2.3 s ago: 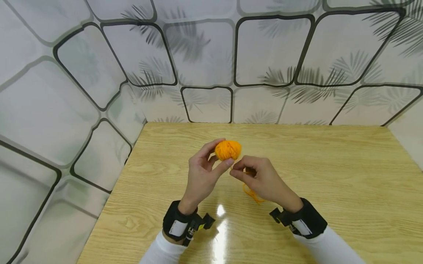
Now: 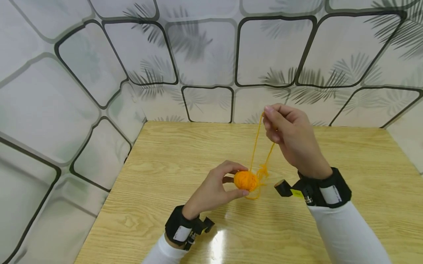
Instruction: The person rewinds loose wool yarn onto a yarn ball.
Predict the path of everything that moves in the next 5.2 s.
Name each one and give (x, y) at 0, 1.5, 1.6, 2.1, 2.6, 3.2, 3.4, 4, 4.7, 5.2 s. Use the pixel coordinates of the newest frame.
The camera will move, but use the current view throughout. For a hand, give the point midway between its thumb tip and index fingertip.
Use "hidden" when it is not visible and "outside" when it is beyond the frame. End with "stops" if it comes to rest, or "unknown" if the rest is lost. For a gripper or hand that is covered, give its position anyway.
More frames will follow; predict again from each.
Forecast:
orange yarn ball: (246, 180) (228, 152) (228, 152) (230, 157) (235, 166) (243, 180) (245, 183) (249, 188) (234, 160) (223, 152)
left hand: (248, 181) (231, 151) (231, 151) (234, 156) (240, 167) (247, 178) (248, 182) (249, 189) (233, 163) (225, 153)
right hand: (264, 115) (243, 180) (244, 182) (245, 186) (249, 183) (264, 140) (264, 128) (253, 127) (242, 162) (238, 185)

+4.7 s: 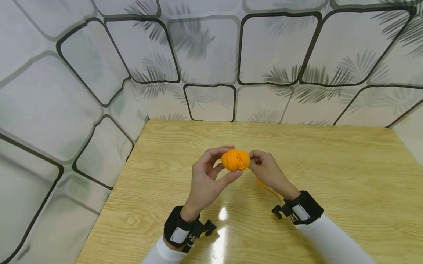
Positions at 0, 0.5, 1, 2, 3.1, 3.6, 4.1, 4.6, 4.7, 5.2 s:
orange yarn ball: (236, 160) (225, 152) (228, 156) (234, 167) (247, 193) (251, 193) (239, 169) (229, 157) (229, 157) (234, 167)
left hand: (235, 162) (227, 152) (232, 156) (239, 166) (249, 193) (250, 192) (240, 169) (233, 156) (233, 156) (239, 167)
right hand: (244, 162) (240, 184) (245, 185) (269, 157) (274, 117) (259, 138) (249, 170) (246, 192) (246, 194) (250, 188)

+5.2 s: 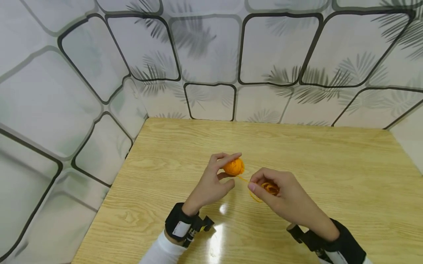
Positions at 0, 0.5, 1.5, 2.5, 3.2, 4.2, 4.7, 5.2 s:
orange yarn ball: (234, 166) (239, 175) (240, 170) (236, 165) (232, 165) (247, 182) (240, 171) (232, 163)
left hand: (238, 166) (246, 174) (242, 170) (239, 163) (236, 165) (248, 176) (244, 170) (238, 160)
right hand: (249, 186) (257, 162) (244, 160) (238, 185) (254, 185) (248, 155) (243, 170) (241, 185)

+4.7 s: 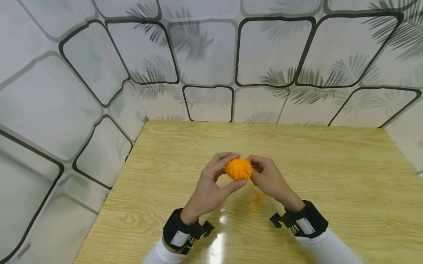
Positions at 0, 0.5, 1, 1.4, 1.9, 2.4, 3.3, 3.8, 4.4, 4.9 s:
orange yarn ball: (239, 169) (231, 162) (227, 161) (232, 167) (241, 178) (242, 177) (228, 159) (225, 156) (226, 158) (233, 165)
left hand: (242, 169) (236, 159) (233, 157) (238, 165) (248, 179) (243, 172) (231, 156) (228, 153) (231, 154) (238, 162)
right hand: (242, 169) (240, 184) (245, 193) (250, 183) (252, 158) (241, 156) (236, 180) (235, 184) (240, 176) (246, 162)

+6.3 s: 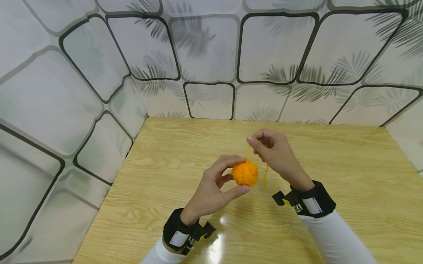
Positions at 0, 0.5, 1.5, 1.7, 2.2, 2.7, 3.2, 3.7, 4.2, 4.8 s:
orange yarn ball: (245, 173) (237, 161) (227, 155) (227, 157) (234, 165) (242, 173) (245, 175) (235, 161) (227, 152) (224, 150)
left hand: (247, 174) (238, 163) (233, 157) (235, 160) (242, 167) (246, 172) (247, 175) (236, 161) (227, 151) (226, 149)
right hand: (248, 143) (241, 161) (238, 178) (240, 177) (247, 171) (256, 151) (250, 141) (239, 156) (234, 164) (234, 171)

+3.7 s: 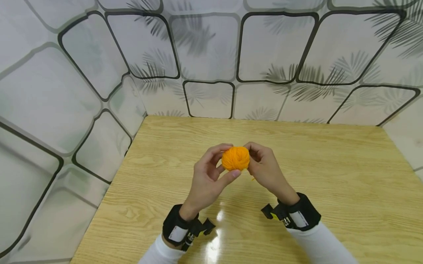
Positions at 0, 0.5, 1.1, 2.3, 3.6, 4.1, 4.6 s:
orange yarn ball: (236, 159) (228, 150) (224, 148) (236, 162) (240, 162) (239, 159) hidden
left hand: (236, 160) (227, 150) (227, 147) (241, 162) (239, 160) (239, 157) unknown
right hand: (239, 155) (234, 163) (234, 169) (242, 156) (242, 153) (239, 157) unknown

